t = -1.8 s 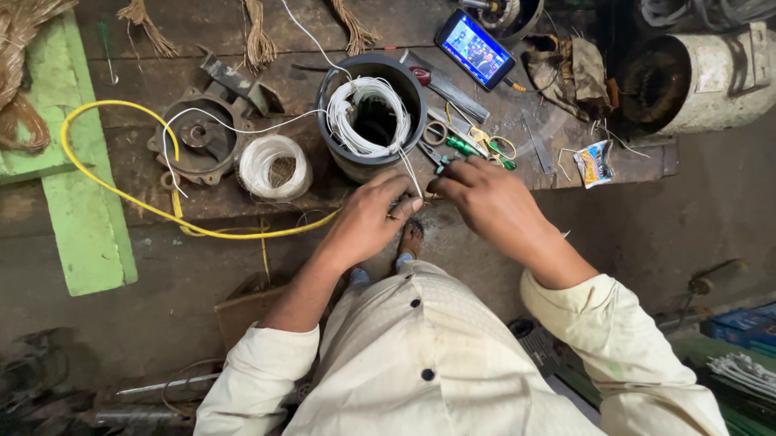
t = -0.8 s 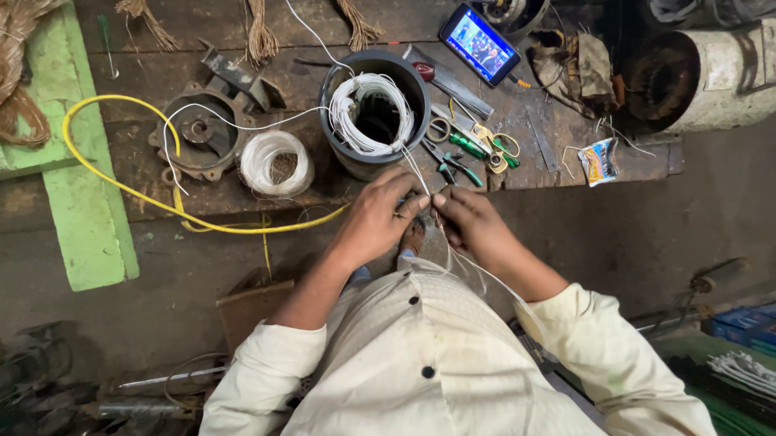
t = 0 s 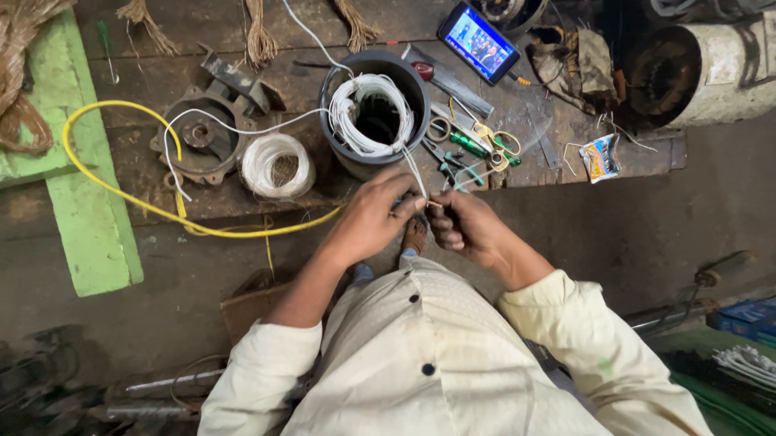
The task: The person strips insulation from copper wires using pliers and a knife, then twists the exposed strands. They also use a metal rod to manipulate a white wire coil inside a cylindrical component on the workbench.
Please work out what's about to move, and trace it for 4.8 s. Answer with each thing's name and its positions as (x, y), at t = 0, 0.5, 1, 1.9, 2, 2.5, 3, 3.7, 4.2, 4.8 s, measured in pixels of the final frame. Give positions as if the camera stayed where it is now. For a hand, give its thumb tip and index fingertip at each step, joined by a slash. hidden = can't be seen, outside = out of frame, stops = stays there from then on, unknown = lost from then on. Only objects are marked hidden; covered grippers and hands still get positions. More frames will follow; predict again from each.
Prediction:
green-handled long-nose pliers: (446, 165) (446, 165) (446, 165) (446, 165) (446, 165) (446, 165) (446, 165) (446, 165) (463, 171) (477, 198)
thin white wire ends: (467, 179) (477, 177) (484, 268) (448, 254) (444, 253) (481, 261) (477, 174) (448, 232) (477, 219) (439, 253)
yellow cable: (126, 195) (125, 196) (126, 193) (126, 195) (127, 195) (128, 198) (129, 190) (140, 197) (153, 205) (153, 205)
left hand: (427, 202)/(420, 188) (424, 200)/(419, 186) (424, 200)/(417, 187) (425, 199)/(421, 185) (425, 198)/(421, 184) (425, 199)/(420, 183) (424, 196)/(421, 182) (424, 209)/(410, 184) (405, 251)/(398, 234) (405, 229)/(409, 229)
right hand: (433, 205)/(432, 204) (433, 211)/(437, 197) (448, 220)/(450, 197) (435, 208)/(440, 207) (438, 204)/(440, 212) (443, 214)/(442, 198) (445, 218)/(453, 201) (452, 188)/(453, 183) (478, 177)/(479, 174) (474, 215)/(472, 211)

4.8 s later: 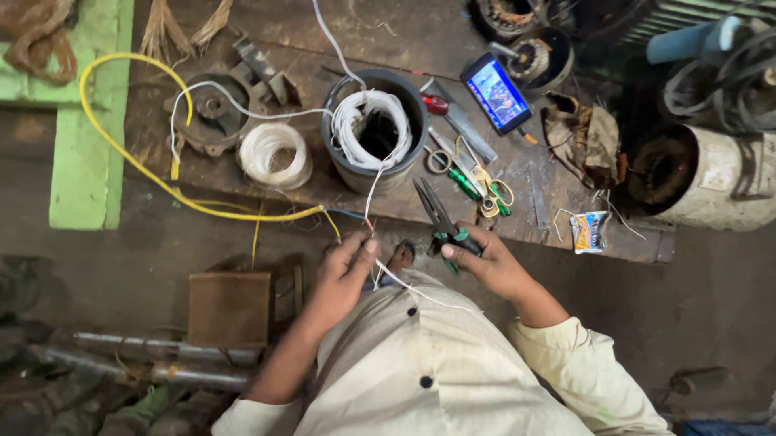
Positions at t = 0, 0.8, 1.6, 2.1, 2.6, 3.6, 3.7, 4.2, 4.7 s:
green-handled long-nose pliers: (445, 228) (389, 228) (384, 226) (384, 228) (395, 257) (275, 241) (250, 225) (330, 268) (347, 255)
thin white wire ends: (406, 286) (377, 285) (374, 289) (239, 255) (292, 319) (273, 112) stops
left hand: (374, 246)/(379, 248) (356, 247)/(358, 231) (358, 248)/(362, 232) (342, 243)/(353, 223) (304, 259)/(314, 246) (302, 261)/(299, 252) (270, 247)/(274, 239) (326, 284)/(327, 279) (347, 268)/(339, 253)
right hand: (445, 251)/(445, 248) (404, 249)/(406, 234) (382, 250)/(388, 253) (378, 243)/(388, 250) (403, 277)/(397, 243) (409, 267)/(393, 242) (427, 257)/(413, 240) (399, 232)/(411, 218) (399, 231)/(405, 223)

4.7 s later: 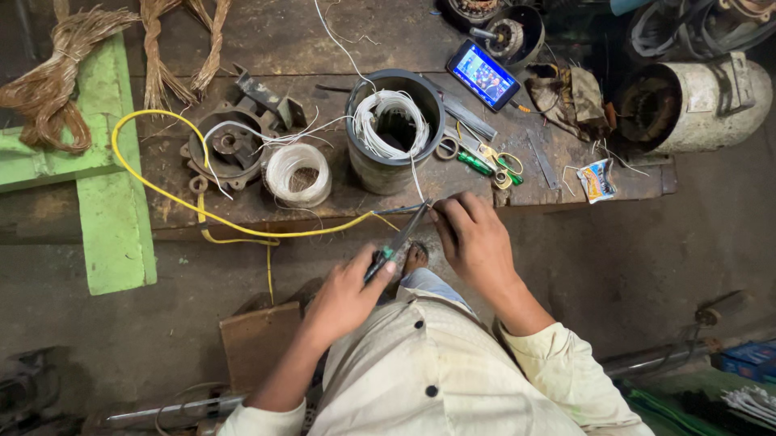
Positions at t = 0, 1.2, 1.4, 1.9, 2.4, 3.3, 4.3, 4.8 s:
red-handled pliers: hidden hidden hidden (344, 74) (344, 74) (361, 41) (597, 153) (603, 215)
left hand: (390, 264)/(377, 252) (387, 265)/(372, 254) (389, 266)/(372, 256) (390, 266)/(373, 258) (391, 267)/(376, 262) (398, 265)/(379, 259) (407, 253)/(389, 248) (409, 252)/(394, 256)
right hand: (434, 217)/(439, 208) (426, 216)/(427, 211) (430, 215)/(430, 213) (449, 230)/(447, 231) (465, 212)/(465, 212) (368, 102)/(345, 85) (632, 162)/(595, 156) (601, 222)/(587, 216)

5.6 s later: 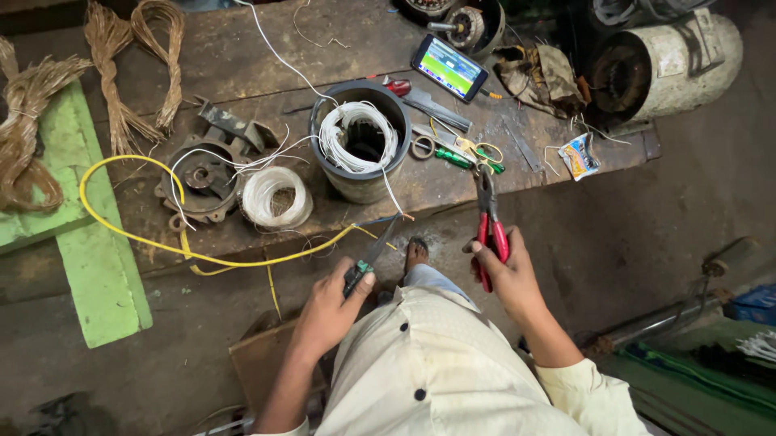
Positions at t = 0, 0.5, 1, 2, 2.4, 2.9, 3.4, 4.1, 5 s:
green-handled long-nose pliers: (365, 264) (362, 268) (368, 269) (359, 253) stops
red-handled pliers: (490, 225) (477, 235) (459, 247) (446, 257) (440, 248) (442, 257) (442, 253) (448, 251) (429, 248)
left hand: (369, 275)/(356, 270) (366, 281)/(353, 279) (370, 282)/(357, 279) (361, 263)/(345, 259) stops
right hand: (477, 244)/(490, 237) (472, 252)/(475, 255) (463, 266)/(470, 262) (448, 280)/(450, 267) (455, 278)/(449, 232) (454, 295)/(452, 259) (460, 249)/(464, 211) (457, 277)/(465, 264) (452, 253)/(458, 230)

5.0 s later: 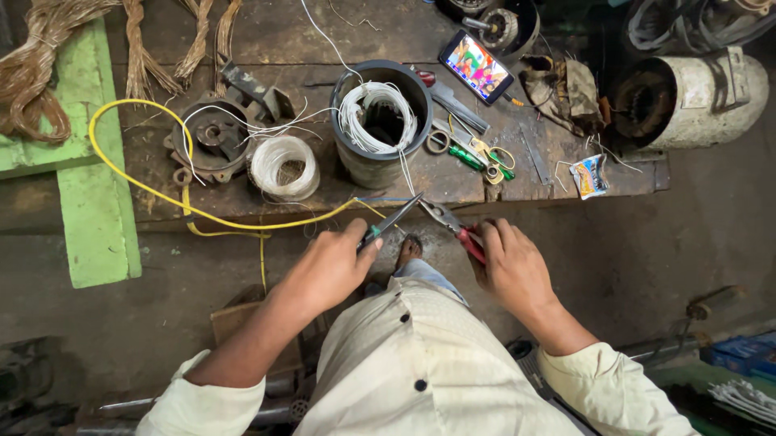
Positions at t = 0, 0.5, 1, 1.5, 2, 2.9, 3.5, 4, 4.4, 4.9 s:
green-handled long-nose pliers: (377, 230) (379, 231) (379, 232) (381, 234) (380, 233) (381, 227) (432, 228) (445, 169) (440, 161) (440, 161)
red-handled pliers: (462, 231) (462, 231) (464, 246) (464, 245) (462, 247) (460, 247) (543, 177) (567, 136) stops
grey cylindrical stator with white wire coil: (380, 120) (380, 120) (380, 120) (380, 120) (380, 120) (380, 120) (380, 120) (380, 120) (372, 95) (380, 97)
yellow cable: (141, 185) (141, 185) (141, 185) (141, 185) (141, 185) (141, 185) (141, 185) (141, 185) (141, 185) (169, 201)
left hand: (378, 243)/(359, 241) (381, 243)/(361, 238) (376, 247)/(360, 237) (377, 250)/(360, 244) (376, 251)/(360, 242) (376, 243)/(360, 235) (428, 241)/(418, 230) (441, 190)/(435, 167) (442, 221)/(434, 213) (384, 199)/(375, 178)
right hand: (469, 248)/(479, 226) (470, 244)/(472, 205) (460, 262)/(458, 252) (462, 268)/(469, 227) (459, 265)/(465, 248) (462, 253)/(446, 256) (532, 201)/(550, 175) (483, 149)/(476, 115) (406, 147)/(387, 112) (383, 157)/(382, 129)

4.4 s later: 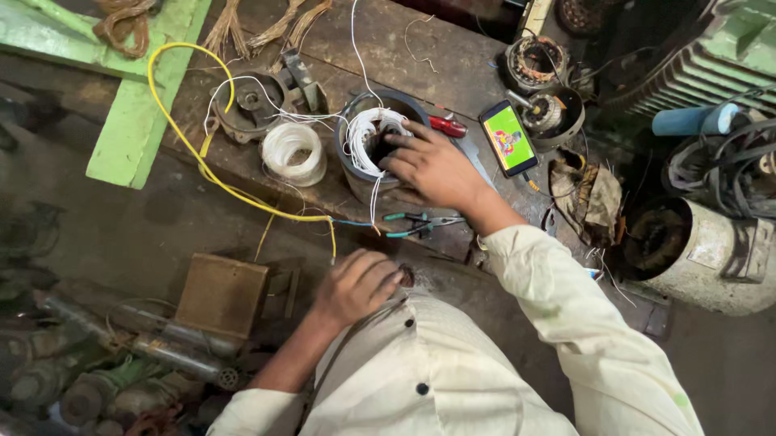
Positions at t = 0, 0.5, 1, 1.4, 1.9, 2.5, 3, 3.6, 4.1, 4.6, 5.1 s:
black tape roll: (440, 199) (439, 193) (437, 187) (446, 199) (411, 249) (379, 240) (364, 252) (397, 247) (371, 224) (360, 215) (380, 222)
yellow cable: (188, 145) (183, 165) (176, 165) (168, 150) (150, 149) (134, 116) (134, 116) (138, 124) stops
left hand: (398, 276)/(393, 266) (351, 235)/(352, 214) (348, 221)/(343, 207) (337, 207)/(339, 209) (334, 211)/(331, 206) (350, 251)/(350, 223) (332, 254)/(332, 240) (344, 232)/(339, 217) (341, 225)/(340, 210) (341, 228)/(335, 222) (340, 216)/(338, 209)
right hand: (392, 198)/(385, 162) (369, 198)/(376, 175) (457, 205)/(443, 189) (446, 215)/(444, 205) (413, 258)/(413, 238) (367, 263)/(378, 254) (347, 275)/(360, 249) (364, 262)/(385, 229) (353, 235)/(367, 220) (359, 234)/(357, 203) (393, 210)/(402, 191)

